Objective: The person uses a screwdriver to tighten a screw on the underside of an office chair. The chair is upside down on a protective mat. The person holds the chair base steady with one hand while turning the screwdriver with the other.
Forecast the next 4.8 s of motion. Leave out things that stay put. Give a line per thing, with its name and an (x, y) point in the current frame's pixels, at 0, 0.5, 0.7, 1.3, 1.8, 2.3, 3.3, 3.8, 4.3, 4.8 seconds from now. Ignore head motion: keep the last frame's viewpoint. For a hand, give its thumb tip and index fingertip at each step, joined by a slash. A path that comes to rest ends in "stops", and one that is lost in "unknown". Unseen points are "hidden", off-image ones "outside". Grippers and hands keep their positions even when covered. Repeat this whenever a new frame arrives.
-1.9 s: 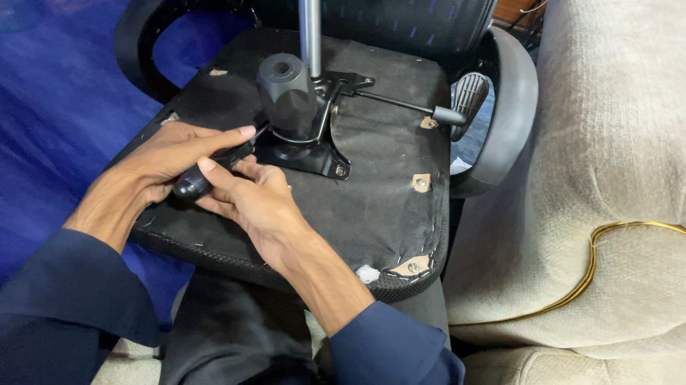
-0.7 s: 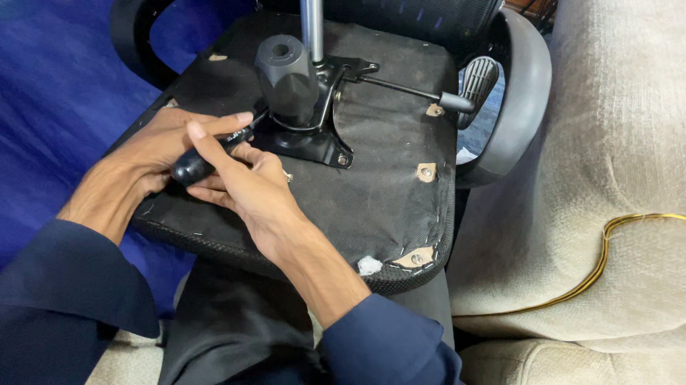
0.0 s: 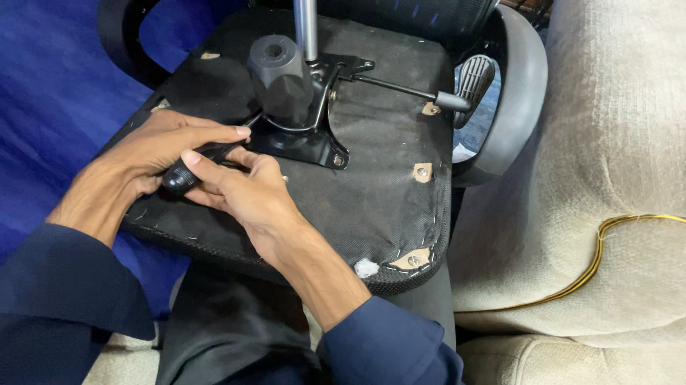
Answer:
black-handled screwdriver: (206, 158) (206, 159) (205, 158) (208, 152) (195, 166) (187, 153) (297, 107) (312, 104) (358, 102) (366, 101)
black office chair: (319, 150) (319, 150) (319, 150) (319, 150) (319, 150) (319, 150) (319, 150) (323, 148) (334, 141) (344, 131)
chair tilt mechanism with gas cylinder: (300, 107) (300, 107) (300, 107) (300, 107) (300, 107) (300, 107) (300, 107) (300, 107) (321, 105) (339, 102)
left hand: (240, 134)/(235, 144) (236, 132)/(233, 155) (236, 132)/(234, 155) (226, 123)/(227, 148) (224, 110)/(241, 143) (218, 111)/(221, 139) (186, 107)/(183, 94) (194, 121)/(154, 104) (196, 123)/(161, 124) (195, 117)/(177, 137)
right hand: (191, 153)/(193, 160) (189, 152)/(203, 163) (188, 155)/(198, 163) (179, 145)/(189, 166) (105, 211)/(205, 120) (179, 169)/(184, 134) (259, 117)/(295, 100) (277, 116)/(310, 109) (387, 58)/(349, 63) (393, 47)/(362, 55)

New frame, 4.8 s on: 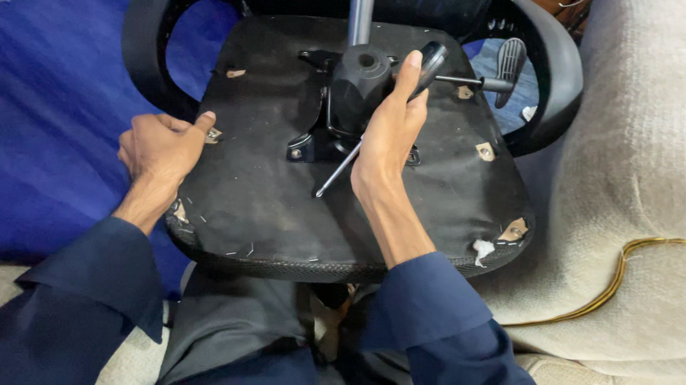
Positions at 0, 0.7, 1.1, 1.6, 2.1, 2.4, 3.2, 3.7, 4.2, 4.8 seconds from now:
black-handled screwdriver: (384, 115) (320, 113) (317, 119) (320, 114) (327, 103) (327, 93) (315, 93) (288, 36) (265, 44) (252, 58)
chair tilt mechanism with gas cylinder: (356, 113) (300, 107) (294, 107) (293, 102) (296, 98) (298, 90) (285, 92) (277, 101) stops
left hand: (210, 118)/(191, 137) (224, 113)/(201, 144) (219, 116)/(202, 150) (264, 143)/(256, 105) (252, 113)/(253, 97) (254, 103)/(254, 90) (231, 108)/(233, 86) (212, 108)/(216, 92) (240, 128)/(238, 111) (194, 102)/(215, 100)
right hand: (416, 63)/(383, 68) (355, 55)/(325, 71) (358, 56)/(324, 77) (357, 56)/(320, 70) (363, 48)/(320, 64) (358, 40)/(323, 60) (338, 41)/(304, 60) (251, 26)/(266, 38) (226, 34)/(255, 16) (227, 77)/(261, 36)

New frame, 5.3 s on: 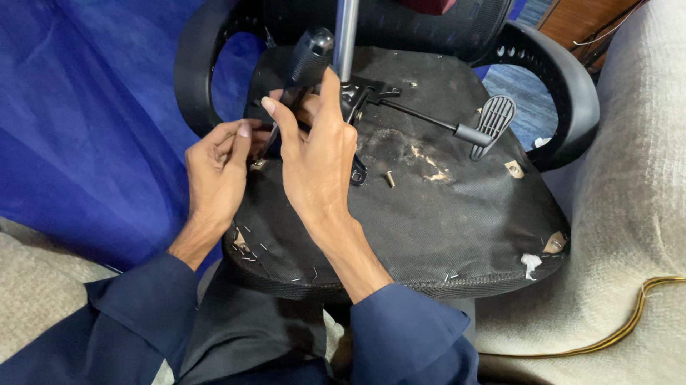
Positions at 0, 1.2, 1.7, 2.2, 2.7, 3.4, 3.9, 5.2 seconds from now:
black-handled screwdriver: (295, 86) (276, 73) (285, 80) (274, 80) (279, 78) (279, 88) (292, 90) (278, 77)
left hand: (248, 126)/(261, 123) (259, 136)/(262, 111) (266, 135)/(267, 121) (266, 136)/(269, 126) (267, 116)/(271, 98) (269, 116)/(260, 90) (282, 123)/(275, 97) (275, 101)/(276, 93)
right hand: (274, 98)/(312, 59) (261, 95)/(290, 63) (263, 98)/(298, 67) (255, 95)/(276, 94) (257, 80)/(292, 43) (263, 79)/(297, 48) (272, 76)/(308, 53) (262, 52)/(309, 4)

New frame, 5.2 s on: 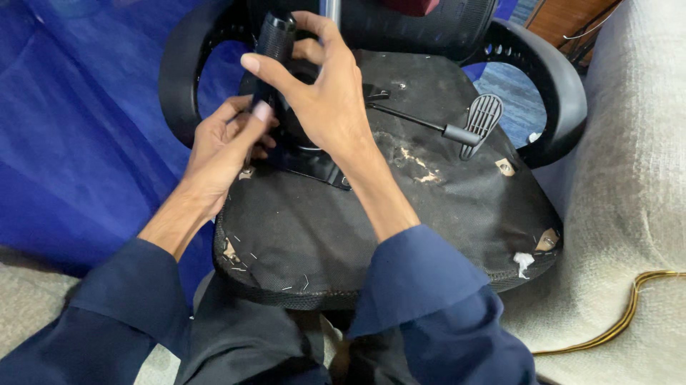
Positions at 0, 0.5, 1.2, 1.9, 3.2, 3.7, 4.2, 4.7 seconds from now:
black-handled screwdriver: (266, 86) (261, 68) (260, 70) (254, 72) (259, 76) stops
left hand: (264, 109)/(266, 101) (256, 93)/(256, 90) (251, 77)/(270, 86) (240, 70)/(264, 80) (246, 74)/(264, 93) (255, 82)/(270, 93) (245, 78)/(270, 92) (242, 75)/(272, 85)
right hand: (246, 62)/(292, 13) (261, 47)/(265, 38) (260, 36)/(272, 13) (255, 32)/(253, 19) (258, 40)/(263, 23) (260, 44)/(263, 26) (253, 34)/(264, 24) (251, 36)/(268, 17)

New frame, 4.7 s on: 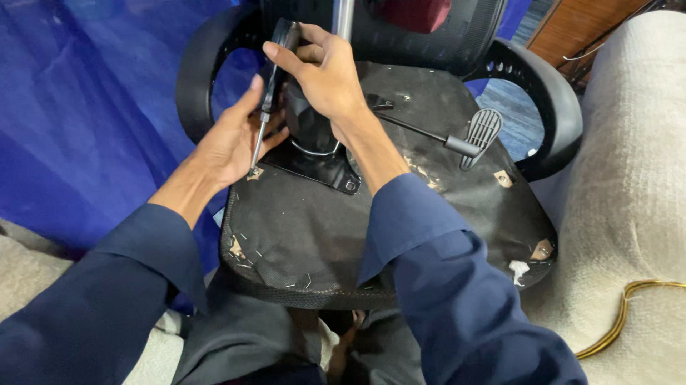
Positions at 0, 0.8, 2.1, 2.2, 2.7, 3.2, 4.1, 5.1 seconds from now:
left hand: (257, 82)/(284, 92) (261, 94)/(273, 87) (274, 95)/(280, 91) (273, 101)/(275, 92) (274, 96)/(280, 91) (270, 90)/(279, 87) (257, 77)/(285, 94) (268, 90)/(272, 83)
right hand: (268, 46)/(283, 30) (278, 36)/(286, 19) (269, 62)/(282, 59) (265, 58)/(276, 46) (270, 56)/(286, 58) (276, 48)/(282, 60) (278, 55)/(286, 51) (276, 53)/(278, 51)

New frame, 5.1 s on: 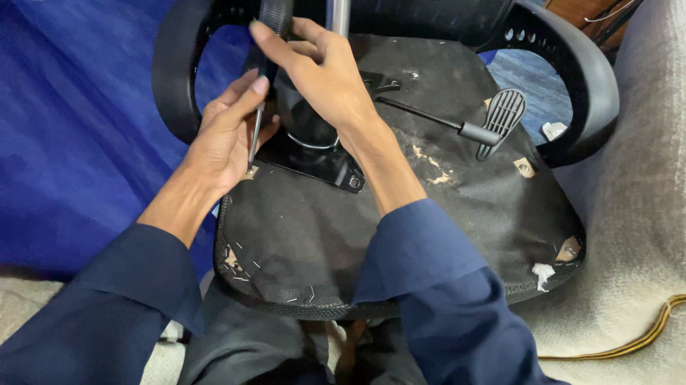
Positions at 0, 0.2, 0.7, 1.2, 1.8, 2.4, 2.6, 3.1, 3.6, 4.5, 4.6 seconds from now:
left hand: (258, 83)/(263, 73) (253, 80)/(259, 74) (263, 88)/(264, 78) (240, 72)/(260, 82) (243, 79)/(259, 83) (244, 77)/(263, 80) (218, 65)/(260, 80) (238, 72)/(268, 78) (246, 74)/(261, 79) (248, 79)/(263, 82) (253, 80)/(265, 75)
right hand: (264, 38)/(268, 35) (253, 46)/(267, 32) (254, 49)/(261, 38) (249, 46)/(252, 32) (246, 39)/(252, 20) (250, 48)/(259, 41) (250, 40)/(265, 12) (246, 40)/(259, 9) (249, 55)/(256, 49) (252, 40)/(257, 21) (254, 48)/(264, 34)

